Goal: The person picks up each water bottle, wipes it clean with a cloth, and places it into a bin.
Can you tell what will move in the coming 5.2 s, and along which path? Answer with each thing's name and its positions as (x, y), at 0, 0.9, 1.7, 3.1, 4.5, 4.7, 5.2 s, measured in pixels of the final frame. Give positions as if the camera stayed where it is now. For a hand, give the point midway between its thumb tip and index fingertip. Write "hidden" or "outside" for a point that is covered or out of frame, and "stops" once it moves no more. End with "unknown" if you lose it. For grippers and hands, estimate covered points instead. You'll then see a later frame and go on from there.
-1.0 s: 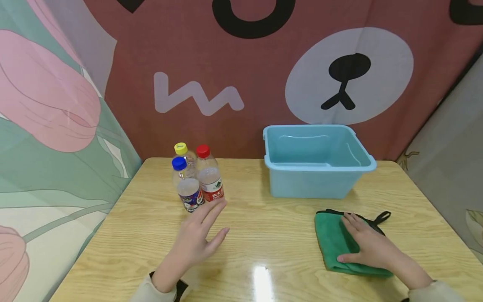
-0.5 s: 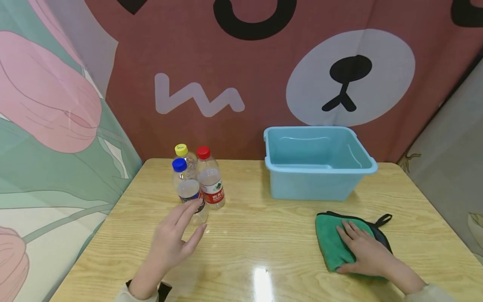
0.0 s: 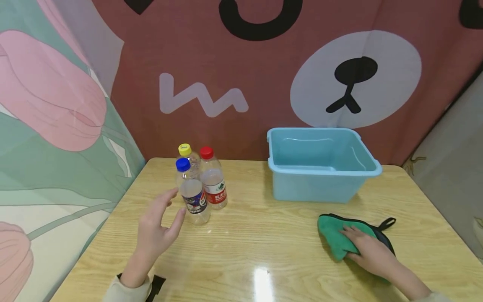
blue-capped Pepsi bottle: (193, 192) (193, 192) (194, 191) (207, 199) (233, 205) (237, 206) (246, 207)
green cleaning cloth: (349, 237) (350, 242) (351, 235) (349, 231) (334, 227) (328, 224) (316, 215)
left hand: (182, 199) (179, 179) (189, 179) (201, 189) (229, 196) (233, 196) (243, 196)
right hand: (344, 246) (344, 232) (352, 224) (355, 221) (343, 218) (338, 215) (327, 207)

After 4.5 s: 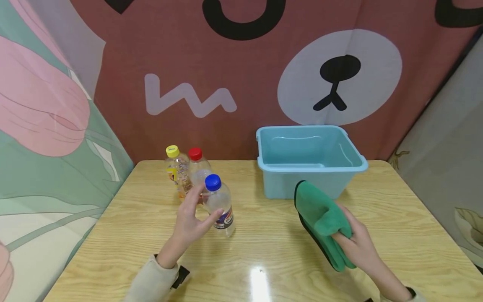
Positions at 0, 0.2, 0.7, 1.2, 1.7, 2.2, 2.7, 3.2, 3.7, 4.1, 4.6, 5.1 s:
blue-capped Pepsi bottle: (220, 206) (224, 207) (234, 208) (242, 208) (247, 209) (249, 209) (248, 209) (248, 209) (248, 210) (250, 209) (249, 208) (246, 207)
green cleaning cloth: (322, 223) (317, 221) (305, 212) (293, 207) (285, 204) (278, 209) (276, 215) (275, 226) (275, 232) (280, 229) (288, 220) (289, 216)
left hand: (217, 197) (222, 197) (232, 196) (240, 197) (247, 197) (249, 198) (249, 197) (249, 198) (249, 198) (249, 197) (249, 196) (243, 195)
right hand: (331, 214) (326, 212) (315, 204) (302, 198) (292, 192) (280, 195) (273, 202) (269, 209) (266, 214) (274, 211) (288, 204) (292, 199)

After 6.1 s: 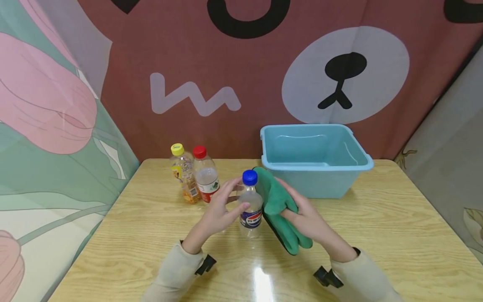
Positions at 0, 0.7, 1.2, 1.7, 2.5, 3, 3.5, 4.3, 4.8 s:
green cleaning cloth: (279, 209) (275, 213) (275, 213) (273, 224) (281, 229) (285, 220) (285, 212) (281, 212) (279, 212)
right hand: (278, 193) (265, 192) (260, 195) (257, 203) (267, 207) (276, 200) (277, 193) (267, 195) (261, 194)

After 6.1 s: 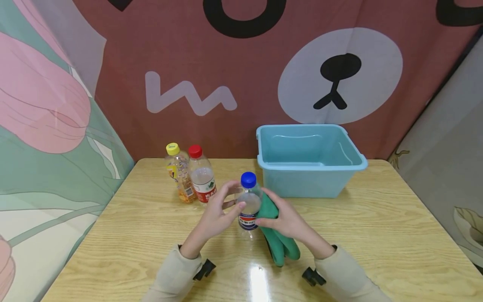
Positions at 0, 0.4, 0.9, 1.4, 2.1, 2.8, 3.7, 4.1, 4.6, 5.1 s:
green cleaning cloth: (274, 226) (276, 227) (281, 217) (282, 208) (277, 208) (279, 212) (277, 227) (277, 228) (282, 230) (285, 223)
right hand: (259, 203) (261, 204) (268, 197) (270, 190) (260, 190) (262, 193) (262, 204) (262, 207) (267, 207) (274, 203)

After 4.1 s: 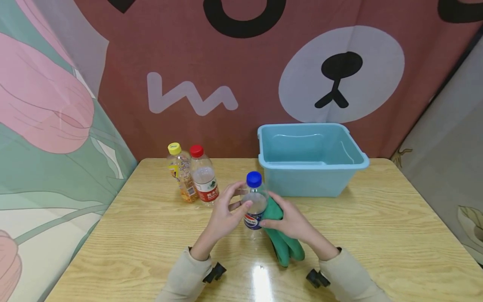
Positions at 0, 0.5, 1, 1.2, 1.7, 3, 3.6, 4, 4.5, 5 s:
green cleaning cloth: (278, 227) (283, 229) (286, 222) (286, 221) (284, 213) (278, 211) (277, 219) (277, 220) (280, 218) (284, 213)
right hand: (263, 206) (268, 206) (275, 202) (275, 201) (274, 194) (261, 194) (262, 198) (262, 200) (268, 198) (274, 193)

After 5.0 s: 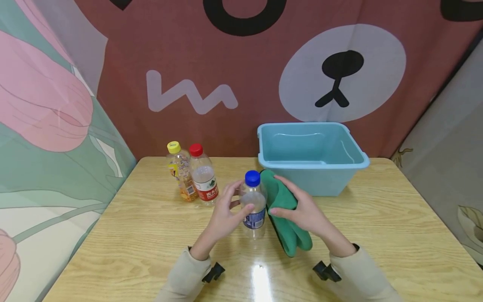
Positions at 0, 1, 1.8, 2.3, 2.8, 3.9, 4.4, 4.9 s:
right hand: (274, 193) (268, 189) (263, 193) (264, 197) (266, 198) (277, 193) (274, 191) (269, 191)

